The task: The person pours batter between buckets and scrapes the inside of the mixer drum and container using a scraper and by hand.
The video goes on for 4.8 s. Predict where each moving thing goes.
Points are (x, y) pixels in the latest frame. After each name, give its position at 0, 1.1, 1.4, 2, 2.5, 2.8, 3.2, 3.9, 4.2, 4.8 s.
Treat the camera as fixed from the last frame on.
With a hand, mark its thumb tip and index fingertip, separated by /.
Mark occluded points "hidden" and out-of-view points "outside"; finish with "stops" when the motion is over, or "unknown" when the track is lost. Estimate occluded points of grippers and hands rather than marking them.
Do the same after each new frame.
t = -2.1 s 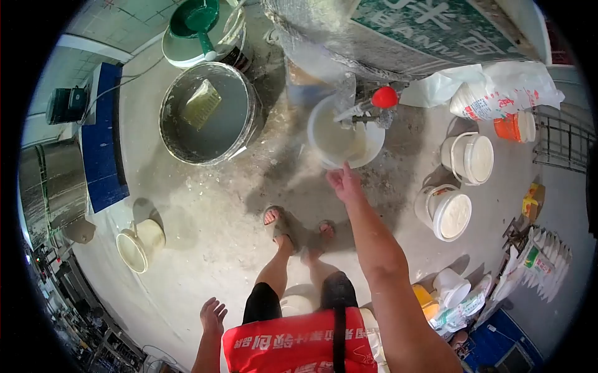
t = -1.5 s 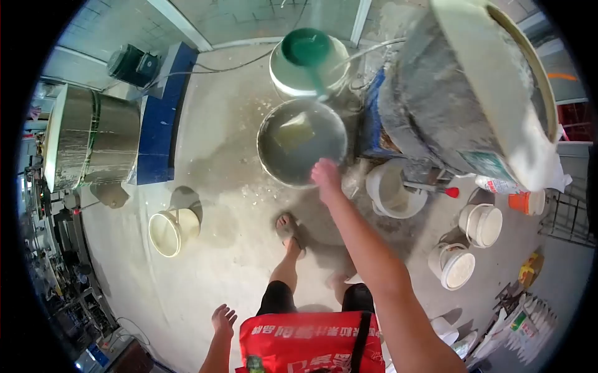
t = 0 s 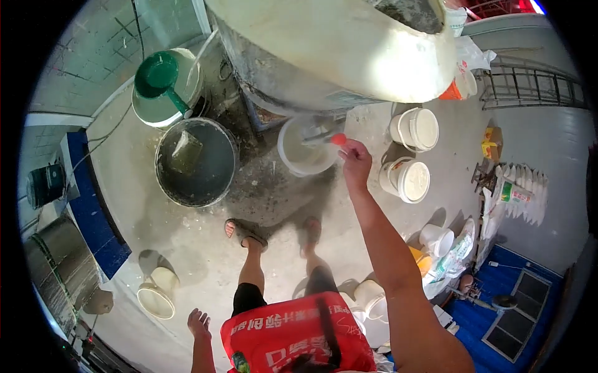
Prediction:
metal lever with red knob: (324, 140) (326, 187) stops
left hand: (198, 314)/(197, 309) (226, 337)/(221, 330) (248, 355)/(241, 346) (233, 357)/(230, 353) (236, 351)/(231, 343) (238, 350)/(236, 347) (234, 349)/(228, 342) stops
right hand: (346, 150)/(346, 142) (347, 208)/(347, 199) (410, 220)/(409, 212) (404, 287)/(403, 287) (412, 265)/(413, 261) (413, 281)/(411, 276) (407, 291)/(406, 286) (403, 294)/(402, 290) stops

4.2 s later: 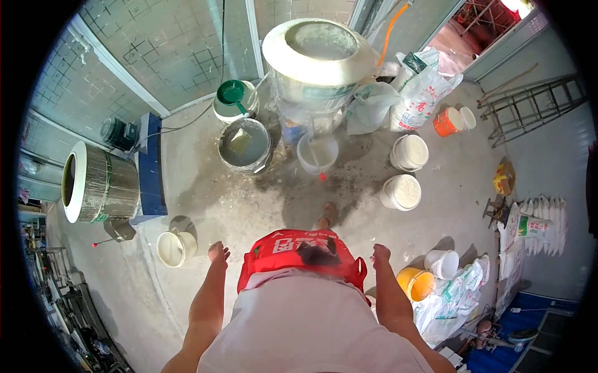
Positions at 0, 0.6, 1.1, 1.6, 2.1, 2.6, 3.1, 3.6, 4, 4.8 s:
left hand: (221, 243)/(220, 241) (222, 244)/(222, 241) (223, 243)/(223, 241) (221, 244)/(220, 242) (230, 247)/(229, 247) (252, 258)/(249, 254) (250, 252)/(248, 251) (251, 254)/(251, 254) (251, 259)/(251, 259) (252, 254)/(250, 253)
right hand: (374, 247)/(374, 244) (375, 248)/(374, 245) (376, 248)/(375, 245) (374, 249)/(374, 246) (384, 225)/(383, 222) (391, 206)/(390, 204) (392, 201)/(390, 200) stops

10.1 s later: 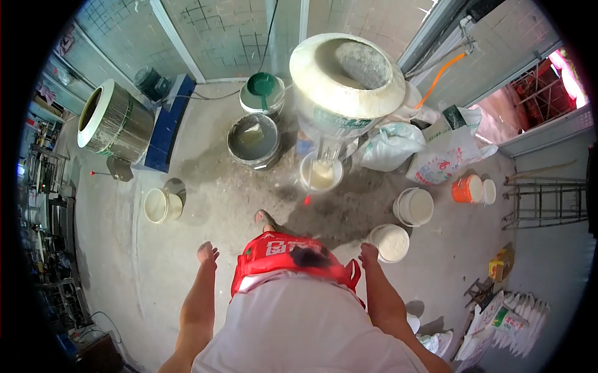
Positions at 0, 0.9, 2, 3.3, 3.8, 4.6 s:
left hand: (209, 244)/(210, 241) (208, 243)/(207, 240) (209, 245)/(209, 242) (184, 220)/(185, 218) (184, 206)/(186, 207) (189, 206)/(190, 208)
right hand: (361, 247)/(360, 244) (358, 245)/(358, 241) (359, 246)/(359, 244) (304, 195)/(306, 192) (247, 138)/(252, 138) (250, 133)/(251, 135)

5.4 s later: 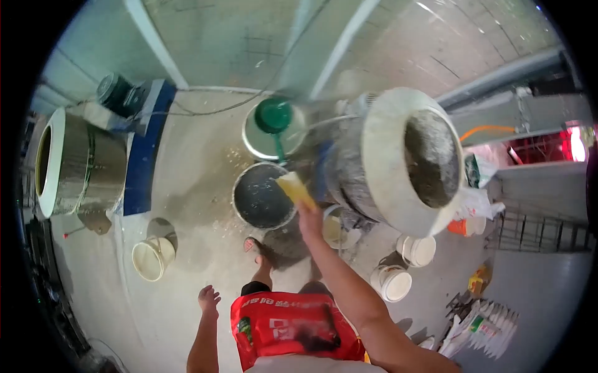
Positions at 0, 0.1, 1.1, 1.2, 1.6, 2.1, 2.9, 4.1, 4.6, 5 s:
yellow plastic scraper: (295, 189) (300, 192) (440, 150) (425, 160) hidden hidden hidden (454, 175) (459, 163) (417, 147)
left hand: (212, 291)/(212, 287) (217, 294)/(217, 289) (316, 330)/(310, 325) (324, 330)/(318, 325) (377, 327)/(371, 326) (408, 311)/(404, 310) (418, 306)/(415, 306) (379, 334)/(375, 332) (400, 317)/(394, 316) (410, 312)/(405, 311)
right hand: (299, 202)/(300, 198) (304, 202)/(304, 197) (449, 156)/(449, 149) (437, 167)/(434, 158) (384, 188)/(379, 185) (382, 188)/(378, 186) (413, 185)/(410, 183) (459, 181)/(453, 174) (465, 169)/(459, 159) (425, 149)/(417, 143)

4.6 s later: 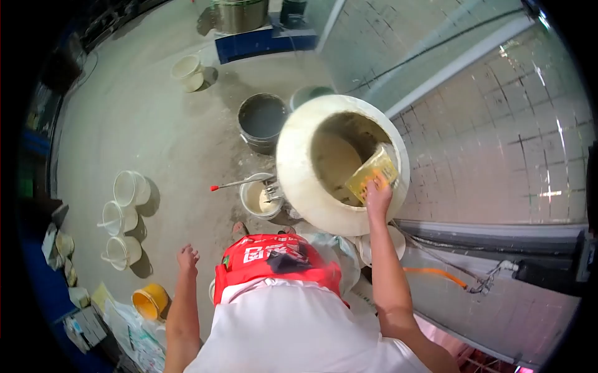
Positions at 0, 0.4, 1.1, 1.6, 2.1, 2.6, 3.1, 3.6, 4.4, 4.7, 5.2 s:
yellow plastic scraper: (372, 175) (358, 150) hidden hidden hidden hidden (334, 137) (354, 169) (341, 168) stops
left hand: (190, 249)/(190, 245) (199, 265)/(198, 261) (196, 240)/(197, 237) (202, 243)/(202, 241) (203, 261)/(203, 260) (204, 263)/(204, 262) (198, 256)/(197, 253) (189, 255)/(189, 252) (206, 287)/(204, 284) (205, 288)/(204, 286) (200, 273)/(199, 270)
right hand: (371, 182)/(374, 171) (360, 152)/(360, 147) (314, 140)/(314, 141) (302, 143)/(302, 145) (287, 146)/(287, 147) (283, 150)/(284, 151) (332, 137)/(330, 137) (354, 172)/(354, 166) (341, 172)/(339, 165) stops

